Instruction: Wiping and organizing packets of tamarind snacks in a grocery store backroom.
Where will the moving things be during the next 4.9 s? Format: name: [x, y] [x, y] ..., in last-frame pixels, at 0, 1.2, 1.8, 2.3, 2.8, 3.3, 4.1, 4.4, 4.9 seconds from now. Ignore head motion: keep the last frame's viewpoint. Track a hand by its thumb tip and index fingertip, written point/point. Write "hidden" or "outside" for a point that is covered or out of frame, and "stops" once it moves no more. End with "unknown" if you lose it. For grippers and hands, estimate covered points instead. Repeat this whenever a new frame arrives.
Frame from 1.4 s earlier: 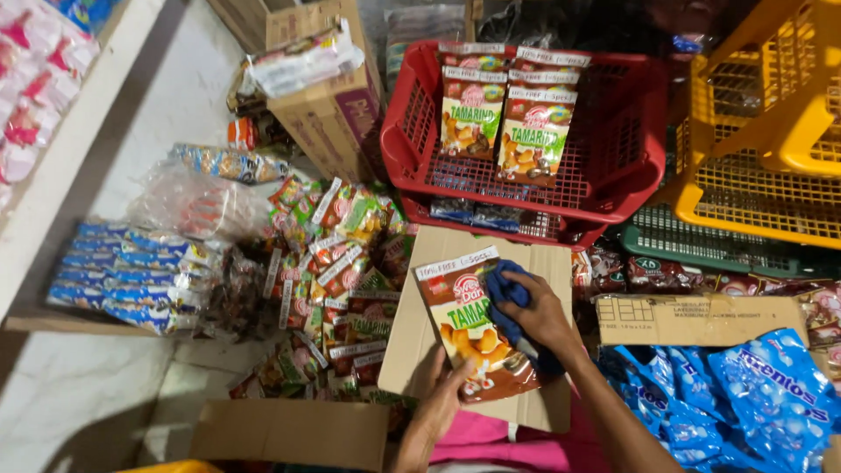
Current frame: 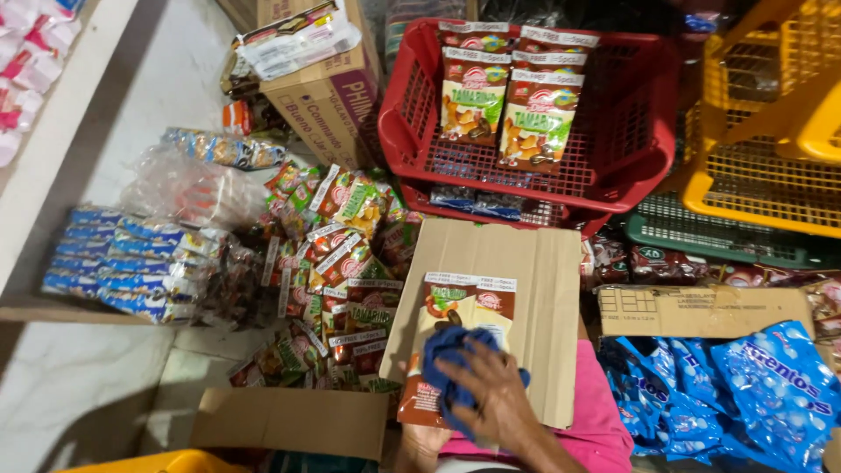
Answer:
Sweet Dart tamarind packet: [456, 352] [464, 351] [459, 346] [470, 352] [475, 350] [468, 348] [472, 351] [462, 354] [463, 340]
blue wiping cloth: [463, 368] [551, 303] [511, 344] [516, 338] [519, 340] [516, 339] [524, 355] [520, 374] [523, 368]
left hand: [409, 362]/[447, 349] [473, 369]/[431, 333] [480, 294]/[462, 285] [469, 301]/[470, 300] [471, 302]/[472, 304] [470, 338]/[460, 330] [464, 335]/[460, 336] [465, 334]/[461, 336] [426, 333]/[423, 326]
right hand: [459, 406]/[442, 360] [554, 293]/[544, 265] [490, 348]/[495, 314] [486, 314]/[489, 277] [505, 350]/[479, 320] [497, 340]/[478, 305] [494, 380]/[470, 359] [491, 417]/[465, 398] [495, 410]/[469, 381]

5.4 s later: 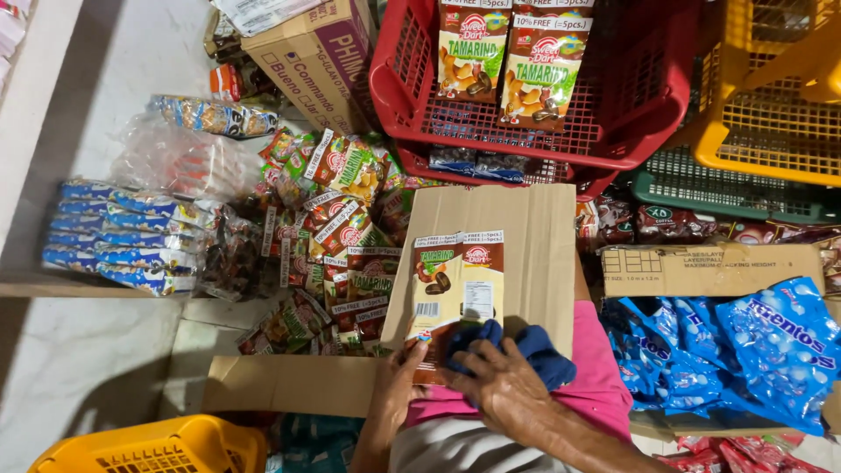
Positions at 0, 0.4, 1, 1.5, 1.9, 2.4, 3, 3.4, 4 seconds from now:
Sweet Dart tamarind packet: [456, 307] [458, 297] [458, 307] [461, 309] [465, 303] [490, 285] [496, 292] [497, 291] [483, 288]
blue wiping cloth: [515, 352] [487, 374] [574, 369] [576, 371] [568, 363] [595, 364] [509, 290] [533, 237] [567, 325]
left hand: [423, 346]/[425, 343] [432, 363]/[443, 347] [445, 362]/[454, 350] [451, 362]/[460, 356] [454, 356]/[463, 348] [484, 335]/[490, 323] [478, 347]/[482, 338] [478, 334]/[479, 325] [465, 325]/[467, 314]
right hand: [479, 403]/[447, 373] [470, 412]/[438, 385] [558, 379]/[538, 340] [568, 379]/[549, 348] [543, 384]/[519, 359] [584, 338]/[571, 318] [475, 337]/[463, 307] [500, 249]/[490, 229] [556, 284]/[548, 269]

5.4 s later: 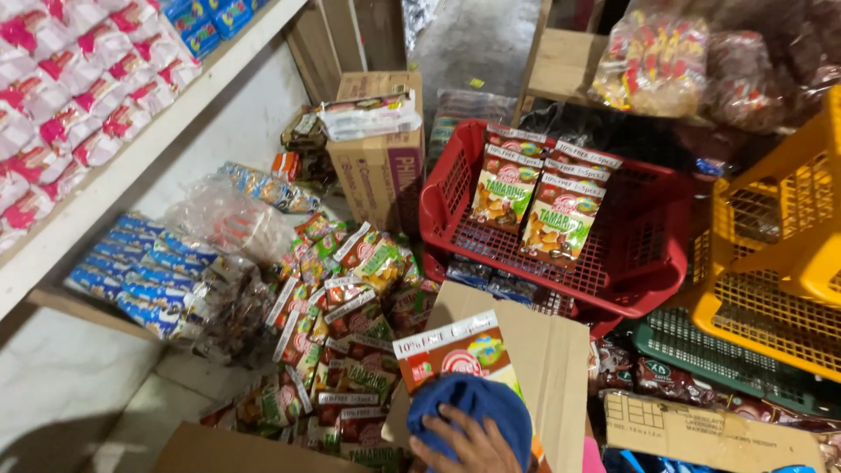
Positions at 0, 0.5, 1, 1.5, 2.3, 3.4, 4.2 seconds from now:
Sweet Dart tamarind packet: hidden hidden hidden [465, 390] [511, 380] [516, 411] [522, 411]
blue wiping cloth: [470, 418] [493, 402] [539, 397] stops
right hand: [439, 458]/[417, 431] [469, 444]/[456, 416] [525, 399]/[526, 370] [526, 385]/[510, 382] [556, 372]/[535, 364] [543, 406]/[538, 392] [549, 408]/[547, 398]

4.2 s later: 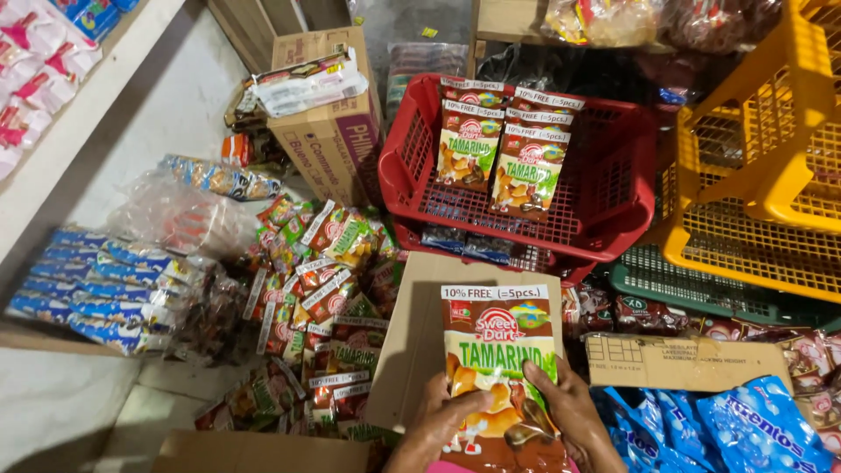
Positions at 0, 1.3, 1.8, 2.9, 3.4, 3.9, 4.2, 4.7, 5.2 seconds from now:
Sweet Dart tamarind packet: [501, 374] [473, 168] [461, 170] [458, 175] [459, 183] stops
blue wiping cloth: [518, 355] [518, 355] [518, 355] [518, 355] [518, 355] [518, 355] [518, 355] [523, 366] [520, 337]
Sweet Dart tamarind packet: [334, 300] [334, 300] [334, 300] [334, 300] [334, 300] [334, 300] [345, 310] [345, 297] [364, 269]
left hand: [488, 397]/[483, 376] [447, 180]/[443, 177] [431, 182]/[432, 177] [435, 186]/[432, 178] [358, 271]/[359, 270] [324, 331]/[298, 316] [330, 335]/[317, 332] [328, 330]/[325, 323] [320, 300]/[320, 281]
right hand: [527, 367]/[526, 356] [492, 179]/[490, 174] [478, 206]/[489, 181] [479, 211]/[488, 182] [525, 250]/[520, 245] [596, 420]/[588, 413] [579, 395]/[572, 390] [525, 317]/[522, 310] [486, 396]/[480, 333]

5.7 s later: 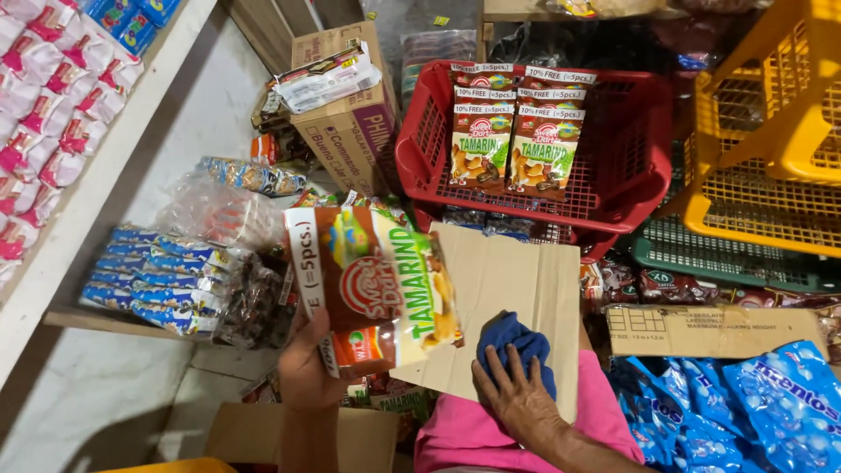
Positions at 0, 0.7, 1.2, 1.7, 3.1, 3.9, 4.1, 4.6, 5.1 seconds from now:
blue wiping cloth: [515, 355] [633, 439] [514, 347] [535, 400] [476, 317] [495, 326] [481, 345] [556, 362] [511, 343]
Sweet Dart tamarind packet: [373, 289] [504, 323] [481, 341] [461, 374] [459, 386] [468, 367] [473, 373] [455, 351] [448, 323]
left hand: [319, 312]/[329, 273] [444, 322]/[470, 307] [425, 368]/[433, 348] [413, 326]/[430, 314] [413, 341]/[442, 324] [443, 351]/[457, 343] [451, 366]/[466, 363] [424, 349]/[439, 334] [424, 318]/[432, 312]
right hand: [495, 400]/[480, 361] [631, 449]/[592, 438] [505, 386]/[503, 318] [541, 404]/[512, 361] [465, 339]/[456, 311] [501, 344]/[491, 308] [485, 365]/[477, 327] [550, 364]/[547, 329] [516, 354]/[512, 316]

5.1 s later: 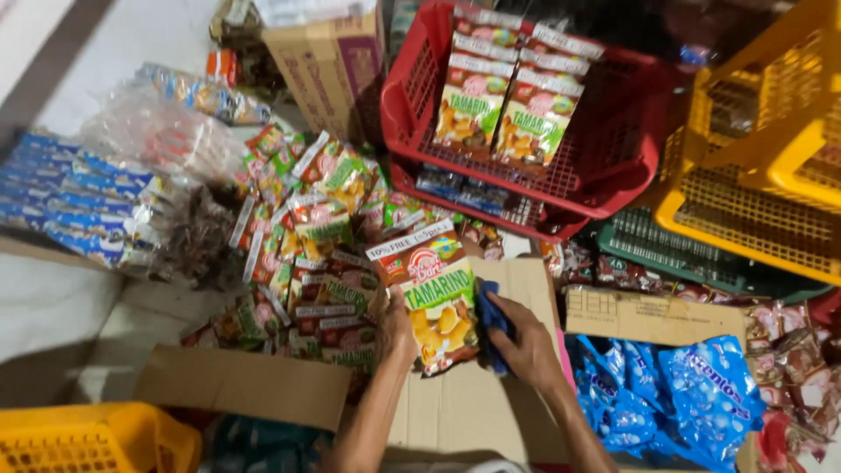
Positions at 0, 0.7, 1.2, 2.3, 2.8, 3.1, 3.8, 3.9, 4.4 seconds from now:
blue wiping cloth: [493, 326] [515, 341] [508, 346] [497, 365] [524, 404] stops
Sweet Dart tamarind packet: [428, 298] [442, 276] [432, 273] [437, 276] [442, 285] [458, 282] [465, 291] stops
left hand: [396, 286]/[404, 279] [405, 265]/[397, 255] [444, 332]/[424, 319] [440, 349]/[433, 327] [428, 345]/[428, 323] [431, 343]/[436, 315] [444, 317]/[442, 308] [453, 323]/[449, 312] [442, 315]/[446, 305]
right hand: [491, 334]/[492, 295] [496, 362]/[497, 321] [474, 374]/[467, 340] [496, 377]/[487, 342] [536, 312]/[529, 300] [499, 294]/[480, 302] [492, 314]/[485, 284] [494, 320]/[487, 289] [487, 340]/[483, 315]

